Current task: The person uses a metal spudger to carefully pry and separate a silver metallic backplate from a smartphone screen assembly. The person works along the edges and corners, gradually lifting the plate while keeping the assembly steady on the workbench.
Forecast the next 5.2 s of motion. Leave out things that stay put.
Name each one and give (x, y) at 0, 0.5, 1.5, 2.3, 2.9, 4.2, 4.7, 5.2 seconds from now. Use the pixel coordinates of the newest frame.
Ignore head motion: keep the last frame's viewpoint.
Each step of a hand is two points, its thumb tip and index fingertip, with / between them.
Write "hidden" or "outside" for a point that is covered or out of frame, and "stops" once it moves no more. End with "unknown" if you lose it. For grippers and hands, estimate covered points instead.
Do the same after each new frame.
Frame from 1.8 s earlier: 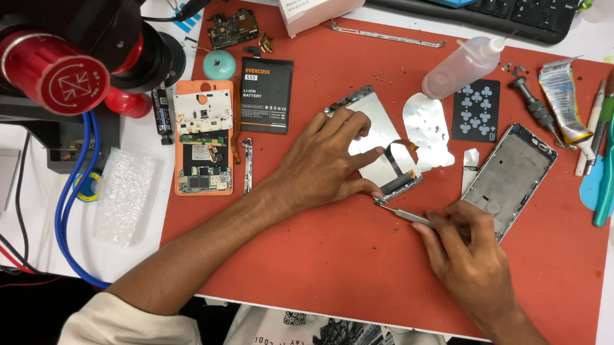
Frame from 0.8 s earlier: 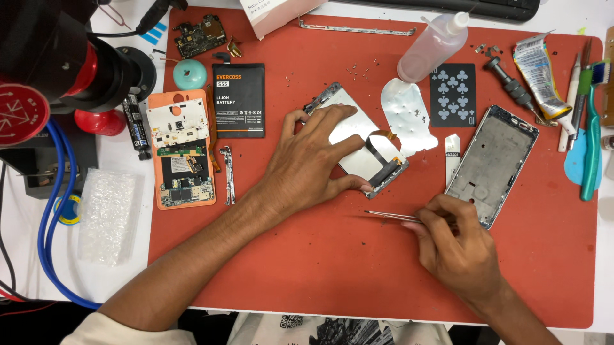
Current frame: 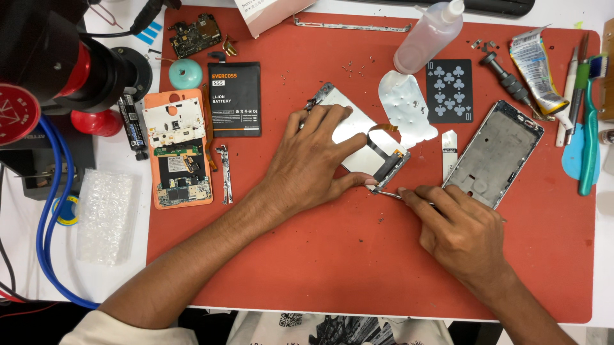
gray phone midframe: (493, 157) (493, 157) (480, 158) (473, 161) (472, 168) (472, 162) stops
right hand: (444, 201)/(403, 189) (419, 195)/(403, 195) (414, 196)/(425, 210) (402, 203)/(414, 186) (423, 202)/(421, 200) (412, 203)/(432, 207) (411, 201)/(422, 191) (436, 198)/(427, 206)

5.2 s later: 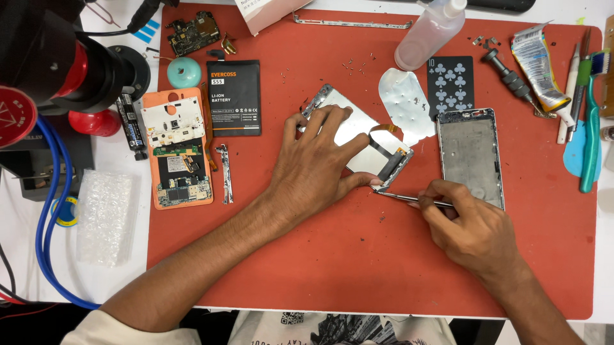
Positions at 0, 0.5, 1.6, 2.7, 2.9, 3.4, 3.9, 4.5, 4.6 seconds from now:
silver-backed phone screen assembly: (357, 137) (356, 138) (381, 158) (381, 158) (381, 158) (381, 158) (358, 143) (341, 167) (341, 167)
metal tweezers: (418, 200) (404, 216) hidden (470, 153) (467, 156) (438, 159) (402, 200) (395, 200) (394, 198)
left hand: (384, 182)/(367, 138) (386, 181)/(362, 140) (391, 229)/(369, 236) (409, 105)/(388, 113) (429, 88)/(437, 93) (379, 106)/(378, 107) (358, 170)/(375, 126) (354, 188)/(352, 128) (354, 188)/(353, 128)
right hand: (437, 196)/(429, 204) (421, 211)/(421, 215) (401, 224)/(421, 240) (453, 150)/(480, 151) (452, 155)/(477, 154) (447, 167)/(443, 144) (398, 201)/(402, 199) stops

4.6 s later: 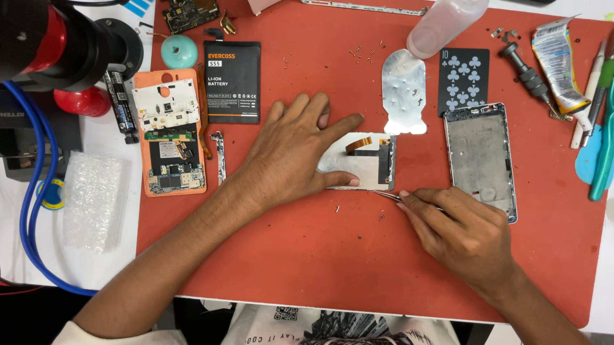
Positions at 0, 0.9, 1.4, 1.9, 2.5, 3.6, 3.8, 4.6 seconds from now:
metal tweezers: (397, 197) (413, 196) (410, 196) (405, 195) (388, 204) (393, 194) stops
right hand: (401, 196)/(407, 202) (409, 191)/(406, 196) (413, 194)/(406, 195) (416, 198)/(404, 194) (402, 204)/(397, 207) (399, 193)/(404, 195) (402, 192)/(402, 194) (409, 194)/(403, 195)

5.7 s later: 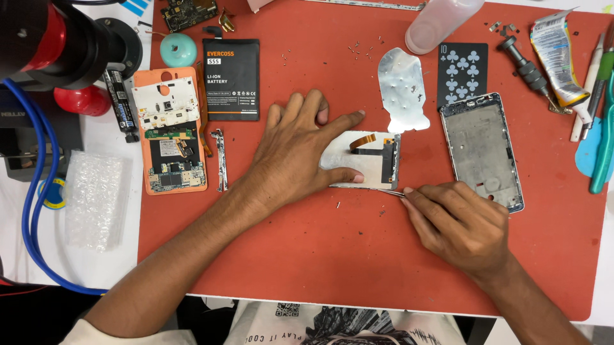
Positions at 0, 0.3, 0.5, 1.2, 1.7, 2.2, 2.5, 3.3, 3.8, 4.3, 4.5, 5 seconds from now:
metal tweezers: (398, 194) (393, 193) (395, 193) (394, 192) (393, 192) (385, 197) (392, 195) (359, 192) stops
left hand: (363, 181)/(360, 117) (361, 182)/(360, 118) (362, 182)/(360, 116) (363, 181)/(360, 118) (363, 181)/(359, 117) (363, 181)/(360, 116) (362, 172)/(362, 120) (323, 186)/(350, 146) (335, 188)/(344, 148) stops
right hand: (406, 190)/(410, 195) (399, 190)/(403, 194) (404, 189)/(408, 193) (401, 190)/(405, 194) (402, 191)/(401, 193) (394, 196)/(394, 195) (398, 192)/(403, 195) (366, 191)/(367, 188) (372, 187)/(367, 188) (371, 189)/(366, 187) stops

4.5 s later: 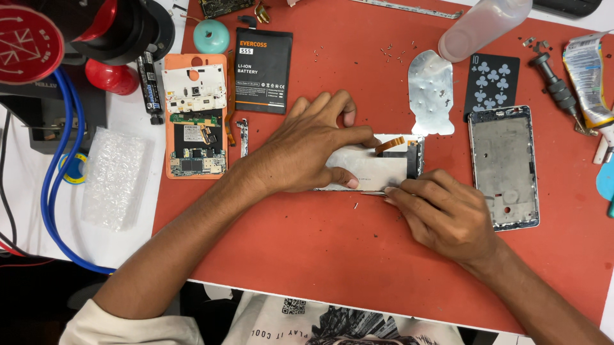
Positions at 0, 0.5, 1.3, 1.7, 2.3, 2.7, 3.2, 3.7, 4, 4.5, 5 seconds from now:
metal tweezers: (380, 194) (378, 193) (371, 192) (370, 193) (352, 195) (335, 193) (323, 194) (342, 193) (377, 182) (359, 186) (330, 194)
left hand: (357, 187)/(369, 147) (357, 188)/(370, 149) (357, 187)/(371, 150) (359, 186)/(368, 152) (361, 183)/(366, 152) (356, 177)/(366, 152) (355, 169)/(369, 148) (333, 185)/(346, 165) (354, 181)/(353, 176) (330, 135)/(298, 146) (333, 165)/(308, 138)
right hand: (392, 195)/(391, 190) (389, 191)/(388, 190) (382, 193)/(383, 192) (382, 193)/(382, 194) (362, 195)/(369, 196) (348, 193)/(353, 195) (332, 195)/(341, 197) (353, 194)/(351, 186) (383, 180)/(371, 178) (354, 192)/(359, 180) (337, 192)/(343, 197)

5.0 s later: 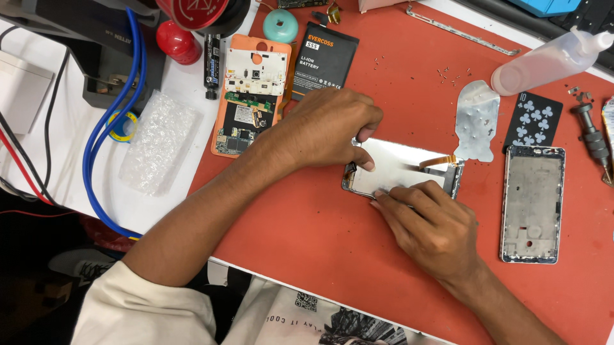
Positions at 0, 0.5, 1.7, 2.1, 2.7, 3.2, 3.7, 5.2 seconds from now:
silver-backed phone screen assembly: (403, 171) (402, 171) (402, 173) (398, 172) (408, 170) (411, 200) (434, 149) (407, 146)
metal tweezers: (370, 196) (381, 198) (421, 190) (414, 175) (528, 176) (483, 198) (482, 190) (456, 173)
thin shiny metal pry sheet: (477, 121) (477, 121) (477, 121) (477, 121) (477, 121) (508, 153) (532, 162) (532, 162)
left hand: (370, 170)/(354, 139) (368, 169)/(358, 142) (378, 183)/(405, 166) (405, 154)/(393, 153) (408, 202)/(394, 139) (376, 201)/(408, 170) (419, 126)/(404, 78) (378, 162)/(424, 170)
right hand: (378, 196)/(383, 201) (390, 196)/(390, 200) (411, 184)/(416, 180) (426, 182)/(419, 180) (504, 176)/(513, 156) (449, 203)/(445, 180) (433, 194)/(448, 196) (485, 165)/(468, 172)

